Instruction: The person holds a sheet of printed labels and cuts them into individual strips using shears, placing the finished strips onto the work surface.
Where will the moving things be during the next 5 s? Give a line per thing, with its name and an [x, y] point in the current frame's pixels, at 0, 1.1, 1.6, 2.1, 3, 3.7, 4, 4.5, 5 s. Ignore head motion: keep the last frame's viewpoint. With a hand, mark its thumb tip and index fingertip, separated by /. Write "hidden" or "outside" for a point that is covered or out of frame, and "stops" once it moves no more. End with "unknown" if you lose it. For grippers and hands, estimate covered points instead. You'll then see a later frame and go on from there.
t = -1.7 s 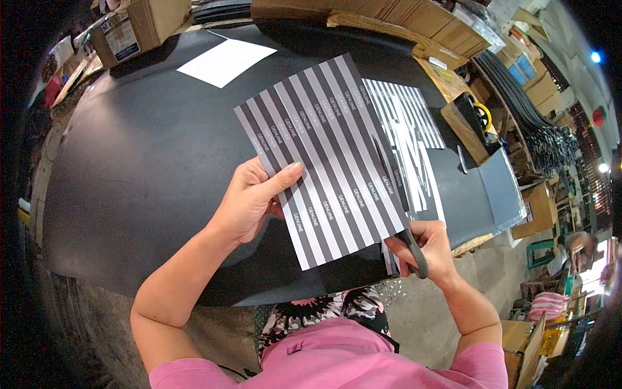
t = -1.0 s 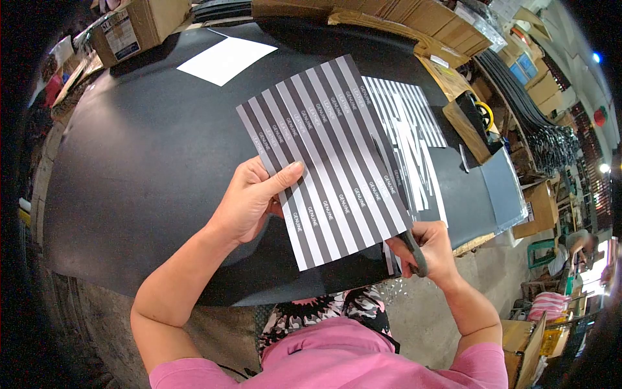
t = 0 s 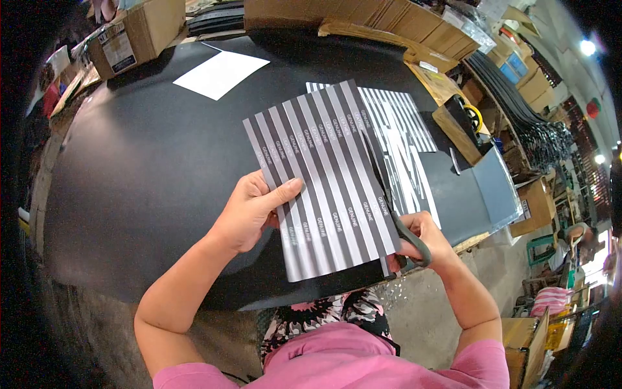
grey striped label sheet: [323, 183] [329, 189] [328, 189] [326, 188] [326, 187] [338, 199] stops
black-handled shears: [390, 202] [390, 187] [389, 187] [387, 188] [386, 186] [389, 170] [387, 166] stops
left hand: [297, 179]/[301, 180] [304, 192]/[309, 187] [302, 185]/[308, 188] [302, 186]/[308, 187] [301, 185]/[308, 186] [313, 199]/[320, 197] [310, 195]/[317, 196] unknown
right hand: [387, 244]/[390, 250] [375, 231]/[378, 231] [376, 232]/[388, 236] [376, 231]/[390, 236] [377, 229]/[389, 236] [371, 216]/[373, 213] [368, 208]/[372, 206] stops

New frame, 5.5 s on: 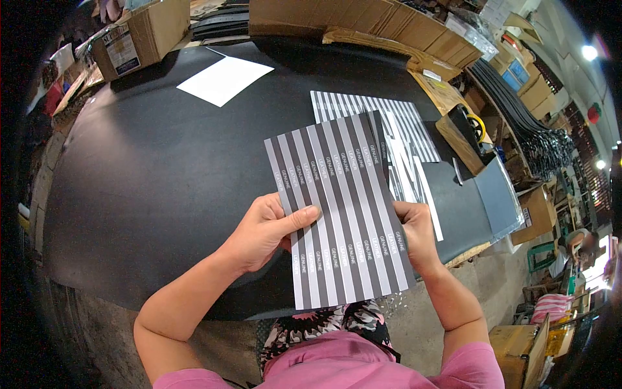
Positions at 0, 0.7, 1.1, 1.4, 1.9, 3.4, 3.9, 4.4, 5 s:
grey striped label sheet: [339, 209] [297, 162] [301, 166] [304, 171] [305, 171] [304, 171] [304, 170] [308, 176] [314, 184]
black-handled shears: [388, 180] [400, 262] [391, 258] [389, 255] [387, 254] [390, 253] [390, 252] [388, 251] [385, 235]
left hand: [313, 206]/[320, 207] [279, 167]/[282, 169] unknown
right hand: [373, 222]/[376, 224] [389, 300]/[398, 298] [379, 295]/[391, 297] [377, 291]/[388, 293] [375, 291]/[388, 293] [379, 283]/[397, 292] [380, 281]/[397, 293] [381, 280]/[397, 291] [373, 266]/[384, 273]

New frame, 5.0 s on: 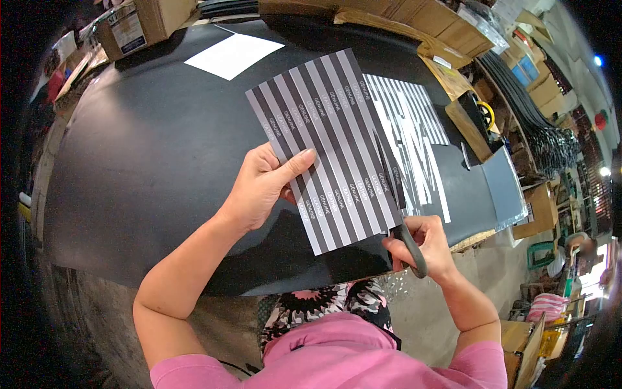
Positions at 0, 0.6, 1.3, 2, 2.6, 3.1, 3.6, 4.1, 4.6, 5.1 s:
grey striped label sheet: [328, 152] [325, 151] [324, 151] [325, 154] [333, 162] [344, 172] [341, 169] stops
black-handled shears: [397, 210] [396, 207] [396, 206] [396, 206] [391, 195] [395, 172] stops
left hand: [308, 151]/[313, 154] [306, 150]/[312, 152] [306, 150]/[311, 153] [306, 151]/[312, 154] [316, 161]/[317, 160] [324, 169]/[328, 171] [320, 165]/[327, 168] stops
right hand: [383, 241]/[394, 249] [383, 238]/[395, 245] [383, 235]/[396, 246] [384, 233]/[398, 247] [386, 234]/[392, 240] [378, 222]/[379, 215] [379, 217]/[383, 215] [379, 216]/[390, 219] [380, 216]/[390, 221] [380, 219]/[382, 214]

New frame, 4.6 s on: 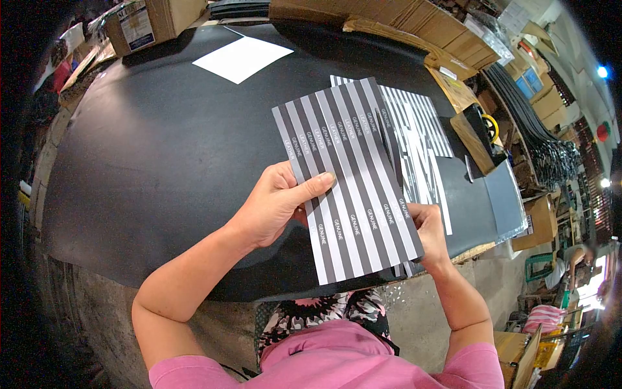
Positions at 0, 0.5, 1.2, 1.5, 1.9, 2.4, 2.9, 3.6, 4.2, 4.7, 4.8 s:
grey striped label sheet: [348, 180] [347, 180] [348, 183] [356, 197] [355, 193] [354, 193] [354, 194] [332, 165] [319, 147] [323, 153] [323, 152]
black-handled shears: [400, 183] [399, 182] [397, 184] [400, 174] [399, 168] [399, 168] [396, 170] [406, 186] [400, 263] [395, 252] [394, 251]
left hand: [329, 176]/[336, 178] [329, 176]/[335, 178] [330, 177]/[335, 181] [341, 194]/[344, 195] [337, 193]/[343, 190] [337, 187]/[343, 189] [337, 188]/[342, 190] [314, 162]/[315, 167] [304, 144]/[308, 147] [311, 152]/[316, 153] [311, 152]/[316, 153]
right hand: [385, 228]/[394, 232] [385, 230]/[387, 225] [386, 229]/[397, 234] [383, 219]/[388, 221] [379, 210]/[381, 210] [380, 210]/[384, 212] [380, 213]/[384, 215] [392, 214]/[396, 228] [386, 305]/[393, 301] [380, 290]/[390, 292] [380, 289]/[389, 290]

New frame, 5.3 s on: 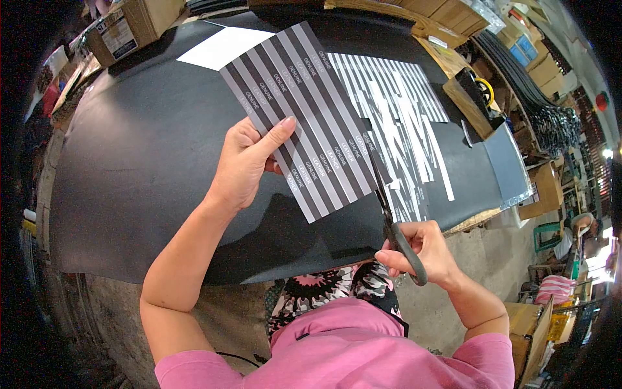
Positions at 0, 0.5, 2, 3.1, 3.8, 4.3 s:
grey striped label sheet: [302, 122] [303, 123] [300, 122] [318, 136] [309, 129] [308, 129]
black-handled shears: [388, 216] [387, 215] [390, 214] [387, 201] [383, 189] [384, 189]
left hand: [288, 119]/[296, 123] [288, 122]/[295, 124] [286, 119]/[293, 122] [301, 132]/[305, 134] [298, 129]/[302, 131] [296, 129]/[301, 129]
right hand: [376, 256]/[388, 258] [377, 256]/[388, 253] [380, 244]/[400, 257] [373, 235]/[390, 245] [369, 220]/[386, 232] [369, 218]/[389, 233]

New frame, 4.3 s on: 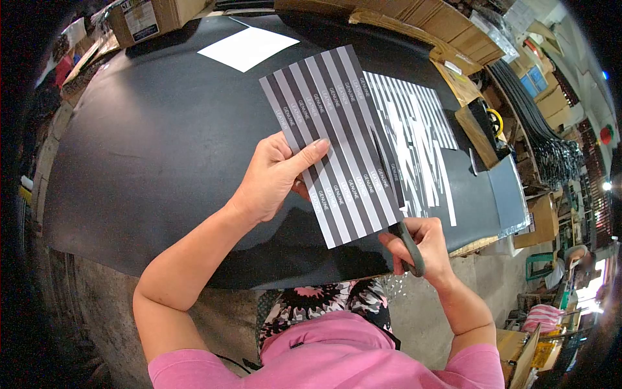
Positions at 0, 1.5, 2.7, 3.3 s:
grey striped label sheet: [335, 146] [336, 152] [350, 168] [348, 167]
black-handled shears: [398, 211] [388, 202] [396, 176] [393, 177]
left hand: [326, 144]/[328, 144] [328, 149]/[330, 150] [337, 161]/[342, 164] [335, 158]/[340, 162]
right hand: [382, 237]/[398, 252] [378, 235]/[387, 246] [377, 222]/[386, 223] [379, 224]/[389, 226]

